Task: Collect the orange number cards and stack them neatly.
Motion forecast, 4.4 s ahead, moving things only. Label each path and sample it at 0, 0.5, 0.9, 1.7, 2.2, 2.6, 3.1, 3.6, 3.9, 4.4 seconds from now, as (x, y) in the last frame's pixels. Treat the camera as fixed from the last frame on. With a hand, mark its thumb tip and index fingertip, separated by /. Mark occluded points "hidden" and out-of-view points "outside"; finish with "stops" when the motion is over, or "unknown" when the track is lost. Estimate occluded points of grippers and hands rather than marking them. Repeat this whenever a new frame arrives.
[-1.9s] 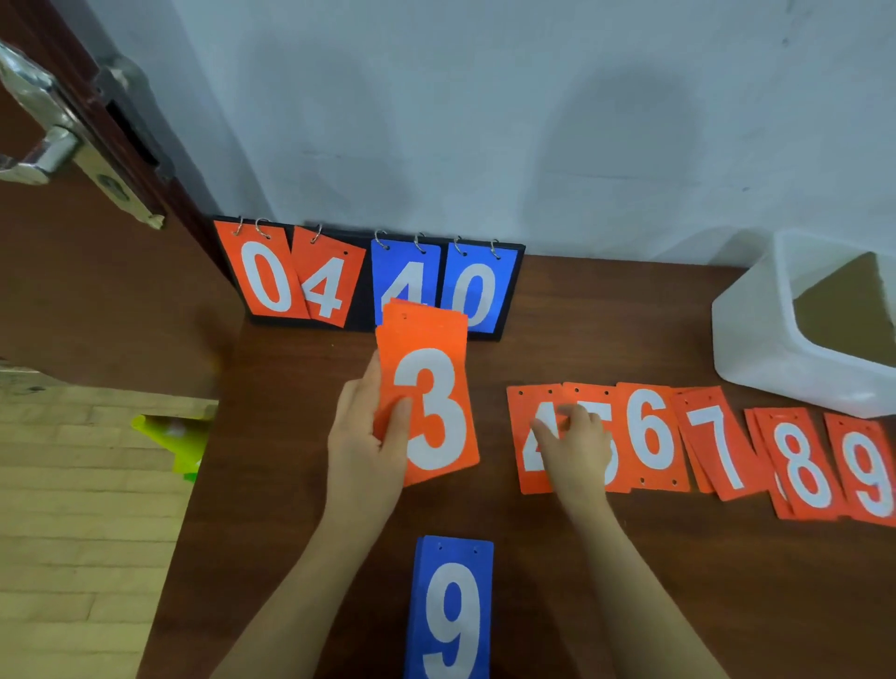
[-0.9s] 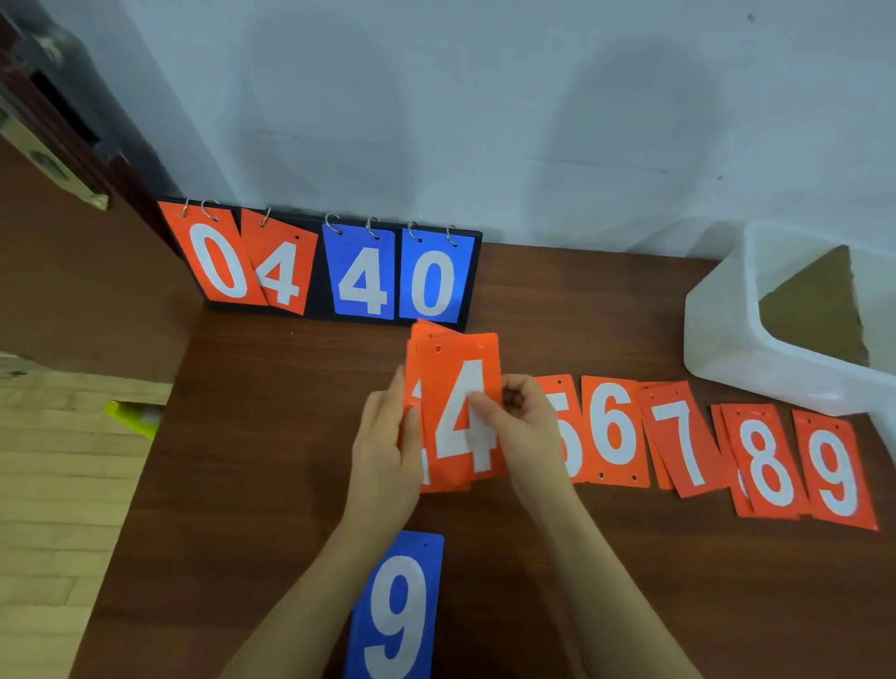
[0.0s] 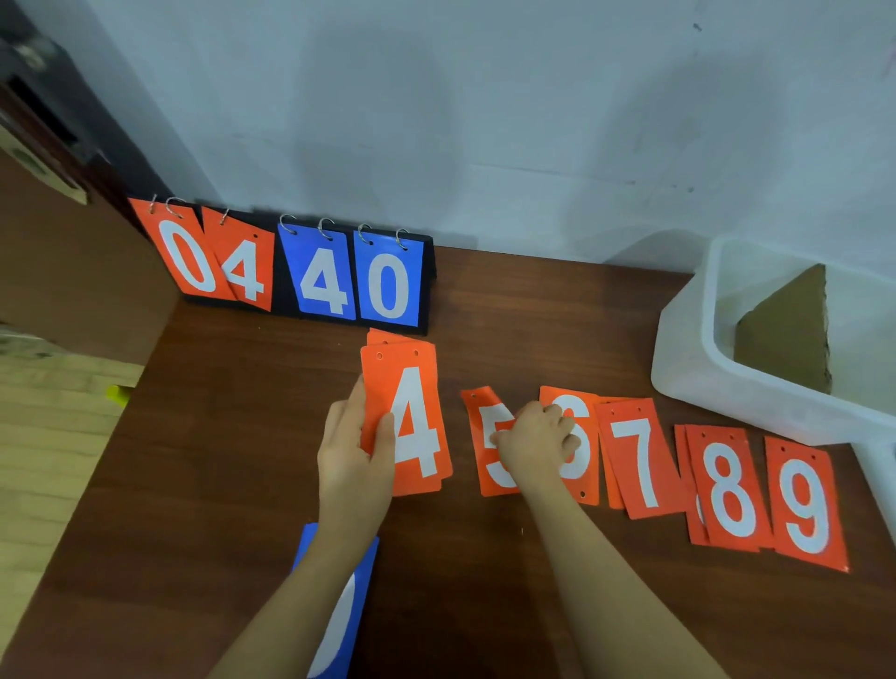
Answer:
stack of orange number cards: (405, 414) (422, 424) (427, 412) (495, 421) (558, 426) (549, 421) (539, 432) (613, 454) (626, 449) (586, 448)
orange number 5 card: (493, 440) (432, 432) (430, 418) (492, 427) hidden hidden hidden hidden hidden hidden
orange number 6 card: (573, 442) (573, 442) (564, 441) (583, 425) (562, 419) (548, 414) (538, 426) hidden hidden hidden
orange number 7 cards: (640, 456) (640, 456) (640, 456) (640, 456) (640, 456) (602, 454) (622, 428) (618, 449) (629, 442) (588, 441)
orange number 8 cards: (725, 487) (725, 487) (725, 487) (725, 487) (725, 487) (725, 487) (725, 487) (725, 487) (691, 474) (657, 486)
left hand: (386, 412)/(363, 368) (395, 417)/(382, 372) (409, 405)/(395, 362) (476, 418)/(451, 373) (536, 414)/(513, 373) (527, 410)/(505, 372) (521, 427)/(501, 385) (593, 445)/(572, 397) (604, 441)/(579, 395) (565, 444)/(539, 401)
right hand: (503, 429)/(529, 408) (445, 413)/(469, 395) (568, 445)/(593, 424) (585, 428)/(597, 402) (598, 418)/(614, 403) (603, 452)/(653, 433) (641, 424)/(654, 407) (659, 445)/(668, 433) (681, 473)/(747, 459) (653, 482)/(694, 457)

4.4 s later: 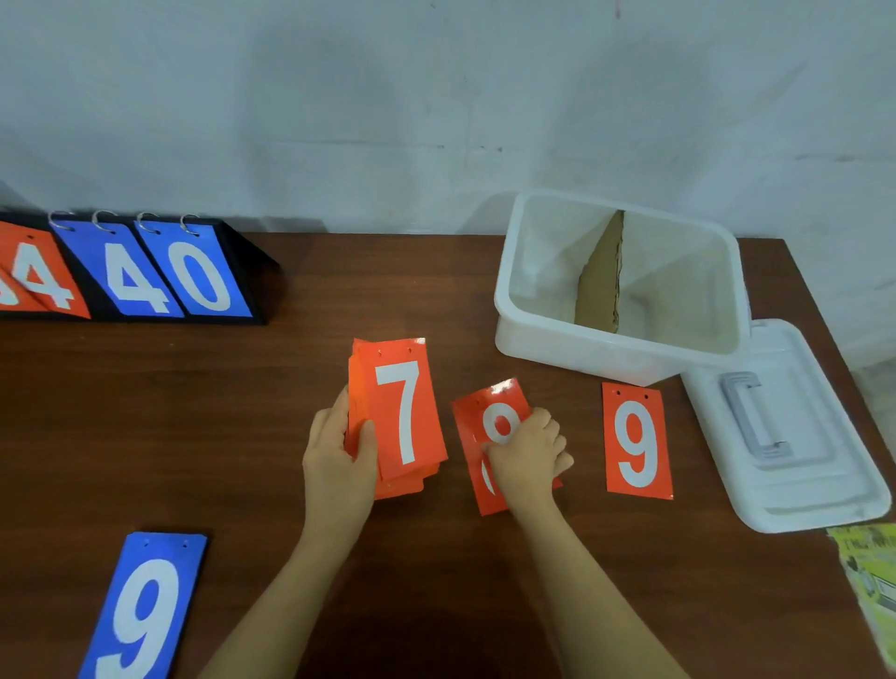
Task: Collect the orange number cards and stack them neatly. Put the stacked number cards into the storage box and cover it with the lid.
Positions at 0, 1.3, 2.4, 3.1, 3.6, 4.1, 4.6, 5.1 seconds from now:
stack of orange number cards: (395, 416) (464, 431) (408, 412) (425, 457) (407, 455) (412, 444) (419, 386) (570, 245)
orange number 8 cards: (501, 445) (471, 427) (410, 404) hidden hidden hidden hidden hidden
orange number 9 card: (637, 441) (637, 441) (469, 387) hidden hidden hidden hidden hidden
left hand: (369, 415)/(346, 376) (448, 424)/(431, 390) (391, 410)/(379, 373) (400, 473)/(393, 452) (352, 415)/(367, 433) (353, 399)/(370, 424) (394, 378)/(409, 359) (551, 226)/(552, 215)
right hand: (494, 441)/(535, 412) (572, 419)/(583, 412) (491, 392)/(498, 388) (452, 428)/(453, 420) (455, 424)/(437, 427) (442, 445)/(447, 430) (439, 360)/(430, 331) (619, 208)/(631, 163)

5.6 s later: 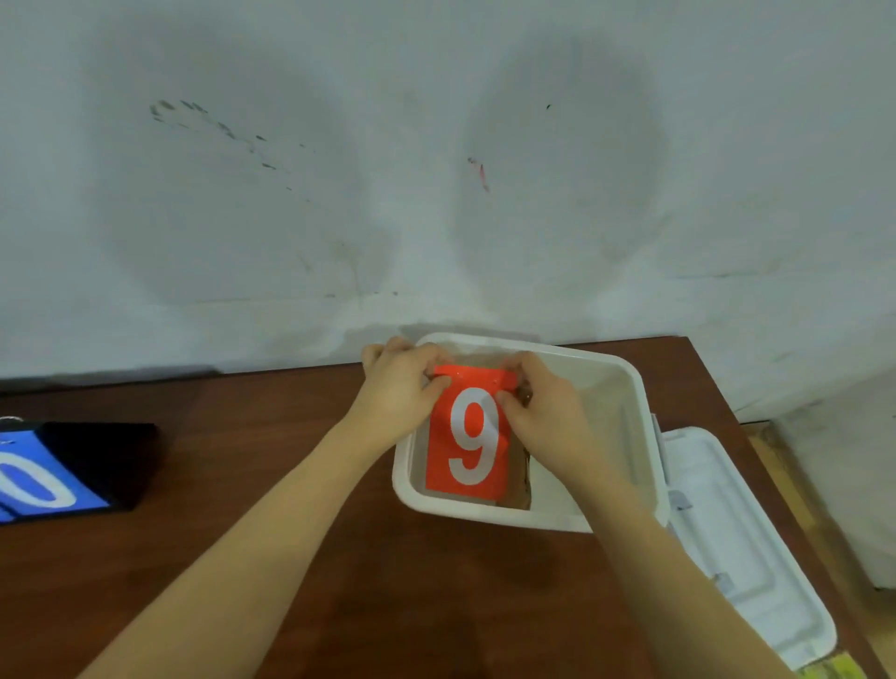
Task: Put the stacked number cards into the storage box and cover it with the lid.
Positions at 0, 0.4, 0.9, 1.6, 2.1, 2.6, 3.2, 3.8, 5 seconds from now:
stack of orange number cards: (470, 433) (460, 451) (462, 432) stops
stack of blue number cards: outside outside outside outside outside outside (583, 515) (573, 451) (561, 458)
white storage box lid with gray handle: (735, 546) (735, 546) (735, 546) (735, 546) (735, 546) (735, 546) (735, 546) (735, 546) (688, 537)
left hand: (447, 368)/(454, 357) (440, 390)/(444, 391) (301, 507)/(300, 467) outside outside outside (563, 461)/(571, 402) (570, 413)/(566, 381) (697, 627)/(685, 557)
right hand: (503, 387)/(496, 374) (499, 396)/(485, 396) (391, 494)/(391, 475) outside outside outside (638, 486)/(616, 440) (615, 403)/(589, 383) (713, 596)/(763, 556)

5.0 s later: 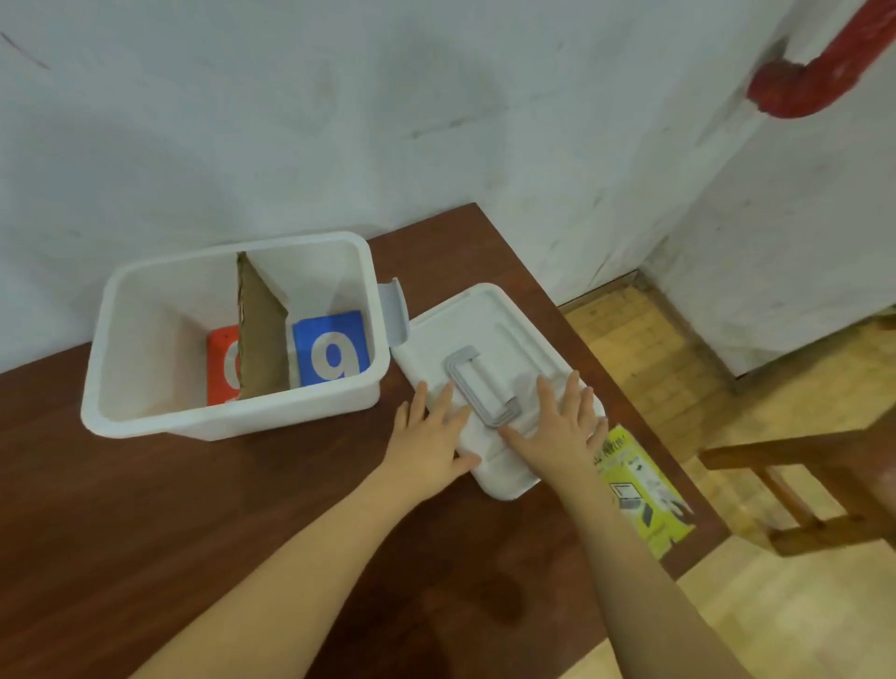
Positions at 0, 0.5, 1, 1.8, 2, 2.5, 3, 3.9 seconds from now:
white storage box lid with gray handle: (493, 382) (492, 384) (556, 334) (257, 314) (266, 320) (267, 326) (271, 328) (277, 330)
left hand: (478, 450)/(470, 397) (453, 434)/(464, 410) (508, 408)/(517, 383) (254, 383)/(240, 354) (248, 392)/(238, 362) (250, 409)/(240, 378) (241, 456)/(227, 417) (195, 355)/(149, 308)
right hand: (499, 421)/(541, 373) (468, 464)/(484, 435) (543, 428)/(547, 406) (314, 372)/(310, 353) (321, 379)/(320, 359) (324, 393)/(319, 372) (338, 410)/(324, 378) (299, 337)/(309, 298)

